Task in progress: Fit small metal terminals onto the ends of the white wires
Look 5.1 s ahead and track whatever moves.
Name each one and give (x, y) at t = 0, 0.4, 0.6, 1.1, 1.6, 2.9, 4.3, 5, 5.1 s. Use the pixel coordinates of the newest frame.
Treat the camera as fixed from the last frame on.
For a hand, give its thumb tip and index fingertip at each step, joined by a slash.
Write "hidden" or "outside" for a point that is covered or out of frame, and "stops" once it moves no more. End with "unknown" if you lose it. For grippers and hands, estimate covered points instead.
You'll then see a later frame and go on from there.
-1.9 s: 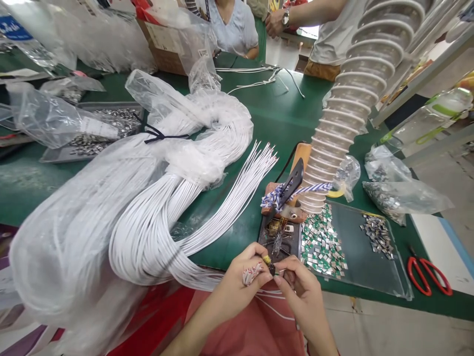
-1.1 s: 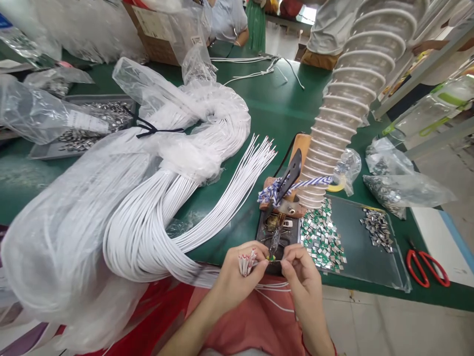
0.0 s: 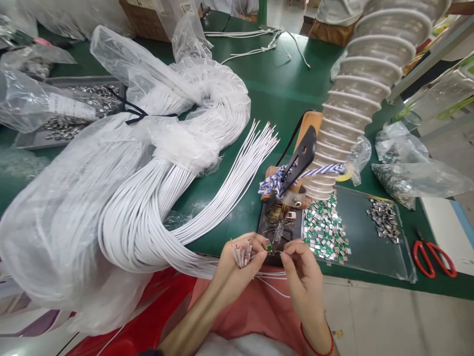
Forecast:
bunch of white wires: (241, 255) (242, 255) (241, 255) (236, 269) (240, 287) (247, 294) (243, 274) (239, 268) (239, 267)
small green connector board: (270, 248) (271, 248) (271, 248) (267, 263) (273, 295) (272, 292) hidden (272, 263) (271, 263)
single white wire: hidden hidden hidden hidden (262, 305) (266, 294) hidden (257, 266) (256, 265)
left hand: (265, 251)/(262, 262) (266, 250)/(264, 262) (268, 251)/(263, 262) (265, 264)/(260, 278) (268, 286)/(269, 297) (275, 295)/(266, 314) (271, 276)/(274, 284) (265, 262)/(267, 273) (264, 262)/(265, 274)
right hand: (283, 253)/(284, 262) (278, 254)/(278, 261) (281, 254)/(280, 263) (278, 272)/(276, 276) (275, 297)/(274, 306) (271, 293)/(273, 296) (291, 264)/(289, 265) (277, 268)/(271, 264) (277, 268)/(270, 264)

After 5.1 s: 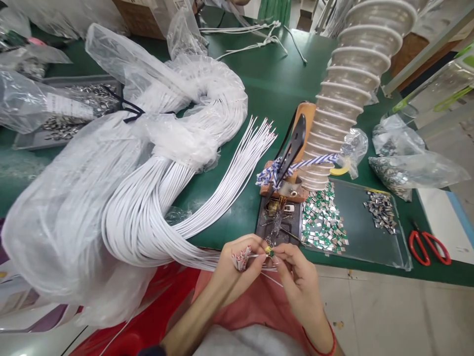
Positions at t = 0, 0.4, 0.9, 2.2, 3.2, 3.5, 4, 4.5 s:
bunch of white wires: (239, 258) (243, 257) (246, 255) (249, 252) (250, 251) (250, 252) (249, 254) (239, 256)
small green connector board: (270, 254) (270, 251) (271, 251) (272, 247) (274, 247) (274, 245) (271, 248) (268, 247)
left hand: (263, 253)/(265, 265) (265, 250)/(266, 262) (265, 248)/(267, 261) (263, 243)/(266, 254) (264, 243)/(266, 254) (264, 243)/(269, 255) (262, 245)/(266, 256) (263, 246)/(265, 258)
right hand: (276, 258)/(269, 255) (277, 258)/(269, 255) (276, 261)/(272, 253) (278, 247)/(280, 257) (282, 246)/(281, 253) (281, 246)/(280, 252) (274, 249)/(275, 259) (274, 248)/(268, 252)

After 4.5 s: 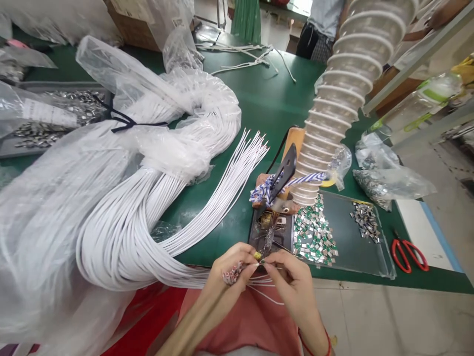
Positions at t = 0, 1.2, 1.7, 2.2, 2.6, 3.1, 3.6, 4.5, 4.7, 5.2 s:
bunch of white wires: (231, 274) (233, 300) (229, 306) (237, 299) (237, 286) (237, 280) (234, 295) (229, 271) (232, 260) (231, 260)
small green connector board: (261, 262) (263, 289) (263, 299) (267, 286) (264, 274) (265, 271) (264, 298) (261, 265) (261, 255) (263, 255)
left hand: (256, 262)/(258, 275) (259, 292)/(257, 309) (259, 305)/(256, 315) (263, 290)/(260, 306) (258, 276)/(259, 291) (263, 273)/(261, 289) (264, 304)/(261, 316) (257, 266)/(256, 281) (258, 256)/(254, 269) (261, 255)/(256, 270)
right hand: (267, 263)/(261, 268) (260, 294)/(258, 277) (262, 312)/(264, 305) (265, 290)/(271, 301) (266, 277)/(266, 288) (266, 275)/(267, 284) (266, 305)/(264, 307) (277, 265)/(271, 272) (282, 258)/(274, 267) (271, 258)/(269, 265)

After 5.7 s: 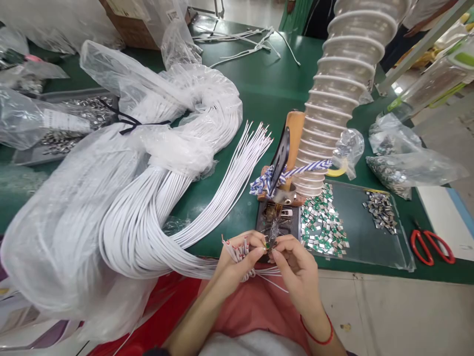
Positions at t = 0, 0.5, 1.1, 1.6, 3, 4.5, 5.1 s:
bunch of white wires: (238, 251) (238, 255) (237, 255) (233, 259) (236, 265) (234, 258) (233, 281)
small green connector board: (269, 246) (268, 248) (266, 249) (265, 250) (269, 259) (264, 246) (264, 273)
left hand: (266, 247)/(263, 259) (267, 248)/(264, 264) (264, 246)/(264, 259) (260, 250)/(261, 262) (265, 260)/(263, 273) (260, 249)/(259, 262) (261, 275)/(259, 290)
right hand: (274, 252)/(273, 260) (279, 251)/(276, 256) (275, 251)/(275, 259) (282, 254)/(280, 260) (287, 253)/(285, 268) (281, 252)/(279, 258) (273, 273)/(268, 276)

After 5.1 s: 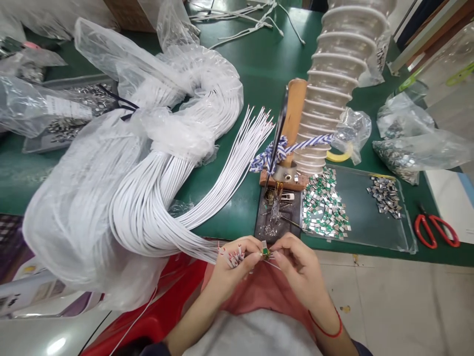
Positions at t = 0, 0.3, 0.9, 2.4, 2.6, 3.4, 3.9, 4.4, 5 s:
bunch of white wires: (235, 258) (237, 267) (222, 261) (245, 275) (246, 275) (239, 287) (207, 274) (208, 279) (240, 260)
small green connector board: (265, 251) (272, 267) hidden (277, 284) (278, 285) (278, 300) (334, 274) hidden hidden
single white wire: hidden (264, 274) (276, 262) (270, 282) (272, 284) (272, 298) (316, 272) (258, 277) hidden
left hand: (262, 252)/(260, 267) (265, 264)/(269, 274) (250, 255)/(254, 270) (272, 280)/(267, 287) (274, 284)/(269, 289) (272, 295)/(267, 303) (233, 266)/(238, 274) (236, 276)/(238, 288) (267, 264)/(274, 267)
right hand: (273, 251)/(269, 255) (272, 265)/(270, 273) (288, 260)/(293, 276) (276, 277)/(283, 282) (279, 276)/(286, 284) (284, 303)/(282, 309) (337, 262)/(336, 276) (271, 287)/(271, 295) (276, 270)/(276, 279)

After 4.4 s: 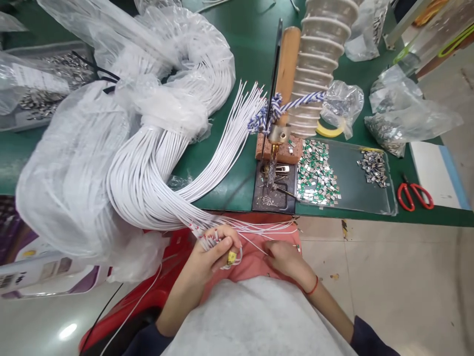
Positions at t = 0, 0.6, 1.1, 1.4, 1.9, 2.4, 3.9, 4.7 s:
bunch of white wires: (209, 239) (238, 227) (224, 229) (218, 229) (222, 227) (240, 228) (237, 215) (241, 211)
single white wire: hidden hidden hidden hidden (263, 241) (261, 237) (261, 210) (263, 208)
left hand: (235, 235)/(237, 247) (263, 227)/(269, 232) (244, 223)/(244, 233) (239, 224)/(237, 236) (243, 221)/(244, 233) (260, 224)/(257, 235) (262, 206)/(261, 217) (267, 205)/(266, 213)
right hand: (268, 254)/(268, 261) (271, 233)/(272, 242) (265, 230)/(264, 235) (257, 234)/(258, 228) (269, 239)/(270, 247) (261, 237)/(261, 245) (270, 214)/(266, 219) (301, 191)/(302, 197)

